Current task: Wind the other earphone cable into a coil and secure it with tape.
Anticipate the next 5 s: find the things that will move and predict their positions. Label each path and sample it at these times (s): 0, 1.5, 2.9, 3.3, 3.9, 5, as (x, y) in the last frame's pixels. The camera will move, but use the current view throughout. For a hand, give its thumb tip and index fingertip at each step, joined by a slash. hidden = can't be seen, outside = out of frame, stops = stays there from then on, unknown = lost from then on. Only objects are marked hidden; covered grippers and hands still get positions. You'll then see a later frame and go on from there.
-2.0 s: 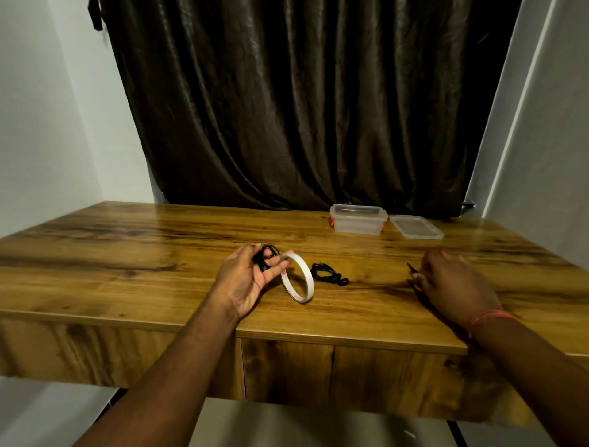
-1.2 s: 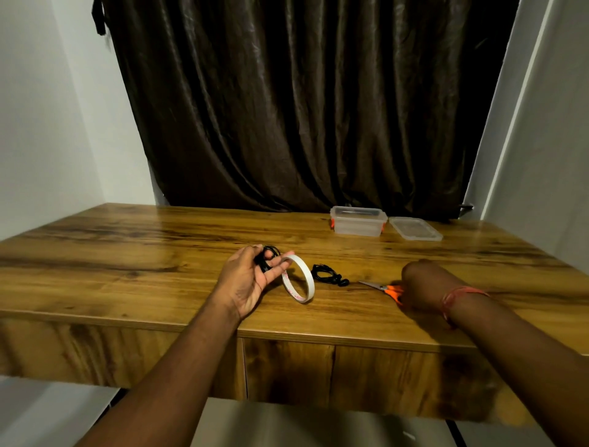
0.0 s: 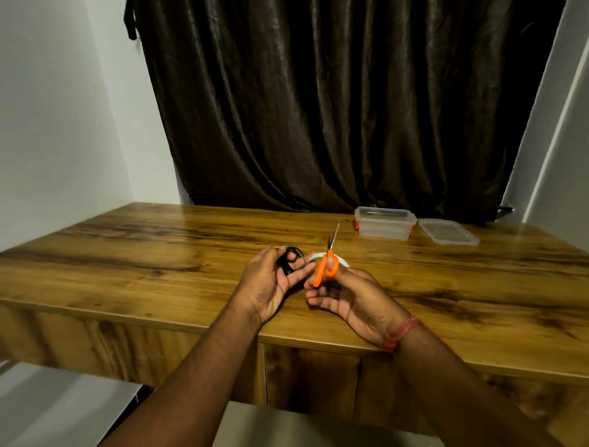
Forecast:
coiled black earphone cable: (290, 259) (280, 256) (287, 257) (294, 265) (297, 269) (314, 279)
roll of clear tape: (329, 267) (320, 266) (323, 277) (355, 294) (401, 282) (409, 282)
orange-handled scissors: (329, 256) (316, 283) (461, 293) stops
left hand: (287, 249)/(291, 252) (276, 247)/(281, 247) (283, 250)/(288, 251) (284, 250)/(290, 255) (289, 251)/(293, 260) (311, 263)/(313, 271)
right hand: (322, 261)/(309, 282) (316, 296)/(317, 313) (343, 270)/(345, 271) (363, 305)/(357, 300) (404, 292)/(401, 286) (322, 272)/(323, 269)

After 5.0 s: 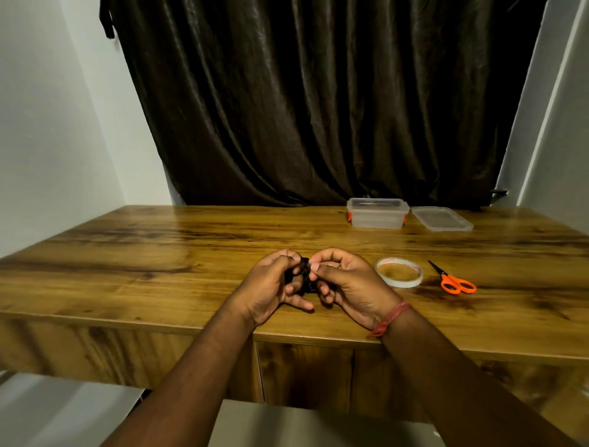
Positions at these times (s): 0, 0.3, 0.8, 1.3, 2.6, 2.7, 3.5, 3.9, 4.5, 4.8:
left hand: (299, 258)/(301, 266) (297, 253)/(305, 261) (300, 258)/(301, 254) (305, 263)/(307, 265) (301, 261)/(303, 253) (302, 261)/(304, 252) (305, 263)/(310, 255) (303, 262)/(307, 258) (303, 263)/(305, 261) (299, 264)/(303, 252)
right hand: (311, 267)/(311, 264) (320, 264)/(314, 264) (326, 258)/(321, 258) (318, 261)/(320, 260) (313, 271)/(306, 260) (313, 271)/(305, 260) (323, 256)/(317, 257) (322, 269)/(314, 267) (321, 273)/(310, 265) (311, 270)/(303, 261)

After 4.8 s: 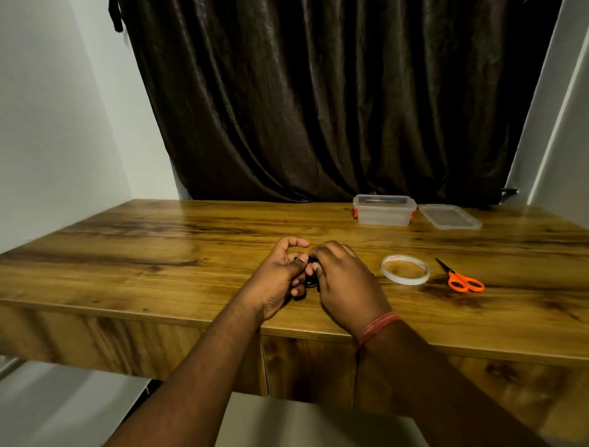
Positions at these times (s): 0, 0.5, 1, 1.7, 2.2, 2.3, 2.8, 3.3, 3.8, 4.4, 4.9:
coiled black earphone cable: (311, 274) (311, 272) (312, 274) (313, 266) (315, 265) (313, 265) (310, 265) (312, 271) (313, 271) (319, 284) (296, 264)
left hand: (305, 259)/(309, 248) (304, 254)/(309, 253) (316, 265)/(311, 259) (317, 262)/(316, 260) (312, 262)/(313, 260) (312, 262)/(313, 262) (314, 265)/(313, 260) (313, 261)/(312, 256) (309, 259)/(308, 246) (317, 264)/(320, 258) (279, 256)/(284, 255)
right hand: (317, 265)/(309, 257) (317, 269)/(307, 252) (319, 268)/(308, 255) (323, 267)/(312, 254) (321, 269)/(313, 258) (322, 269)/(313, 258) (324, 268)/(314, 259) (323, 267)/(314, 261) (320, 265)/(320, 259) (323, 262)/(325, 265) (393, 244)/(393, 237)

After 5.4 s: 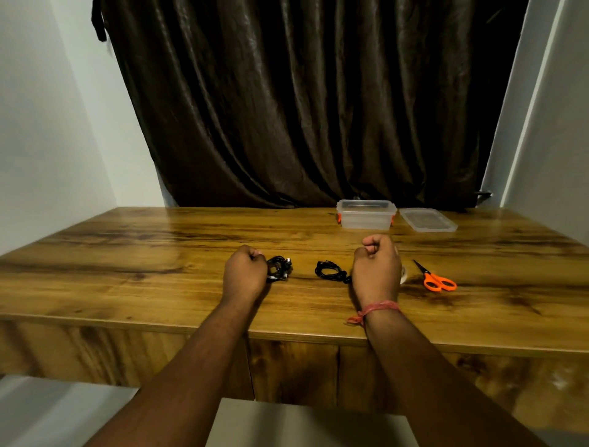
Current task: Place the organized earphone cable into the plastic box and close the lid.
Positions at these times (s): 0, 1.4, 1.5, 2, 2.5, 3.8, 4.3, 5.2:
coiled black earphone cable: (279, 268) (279, 268) (279, 268) (279, 268) (274, 267) (354, 202) (354, 210) (352, 212)
left hand: (257, 253)/(263, 255) (294, 235)/(275, 208) (291, 236)/(271, 211) (271, 268)/(257, 255) (267, 274)/(265, 277) (342, 203)/(344, 203) (345, 213)/(346, 204) (320, 262)/(319, 266)
right hand: (365, 248)/(364, 242) (330, 252)/(345, 215) (332, 252)/(347, 214) (339, 269)/(356, 242) (290, 265)/(298, 257) (361, 197)/(358, 193) (359, 208)/(359, 202) (331, 255)/(329, 254)

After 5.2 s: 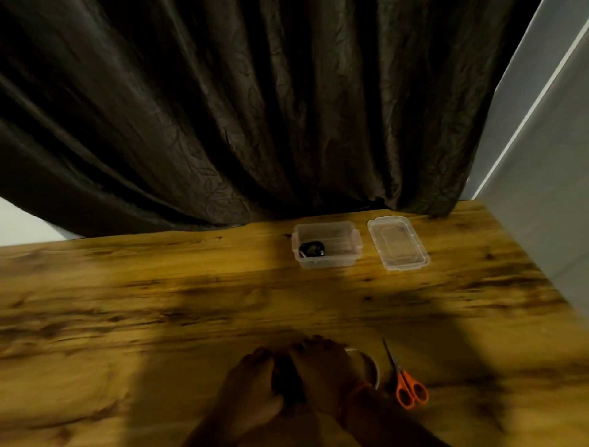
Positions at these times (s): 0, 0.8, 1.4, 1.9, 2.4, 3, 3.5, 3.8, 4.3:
coiled black earphone cable: (287, 380) (340, 239) (335, 247) (331, 250) (338, 247) stops
clear plastic lid: (398, 243) (398, 243) (398, 243) (398, 243) (398, 243) (396, 253) (348, 234) (331, 236) (323, 240)
left hand: (283, 389)/(282, 368) (323, 260)/(317, 250) (331, 260)/(324, 247) (333, 262)/(325, 248) (326, 259)/(317, 246) (280, 284)/(277, 279) (320, 248)/(306, 230) (309, 248)/(291, 231) (305, 251)/(285, 233)
right hand: (295, 365)/(293, 346) (348, 236)/(353, 225) (344, 246)/(345, 235) (336, 253)/(337, 246) (362, 229)/(356, 227) (405, 288)/(407, 268) (391, 225)/(387, 226) (371, 232)/(372, 223) (351, 243)/(349, 229)

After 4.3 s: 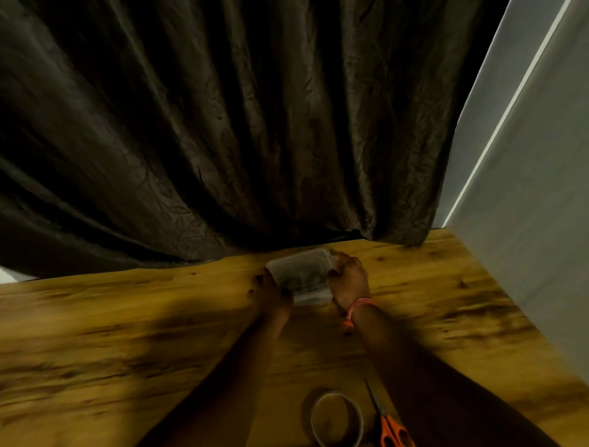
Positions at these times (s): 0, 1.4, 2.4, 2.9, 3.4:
coiled black earphone cable: (289, 285) (228, 313) stops
coiled black earphone cable: (314, 279) (253, 307) stops
roll of clear tape: (337, 421) (337, 421) (337, 421) (328, 368) (321, 324)
orange-handled scissors: (387, 423) (387, 423) (387, 423) (374, 365) (365, 323)
clear plastic box with orange latches: (302, 282) (235, 312) stops
clear plastic lid: (301, 273) (236, 304) stops
left hand: (283, 287)/(262, 268) (211, 322)/(198, 305) unknown
right hand: (329, 276)/(327, 262) (263, 310)/(272, 288) unknown

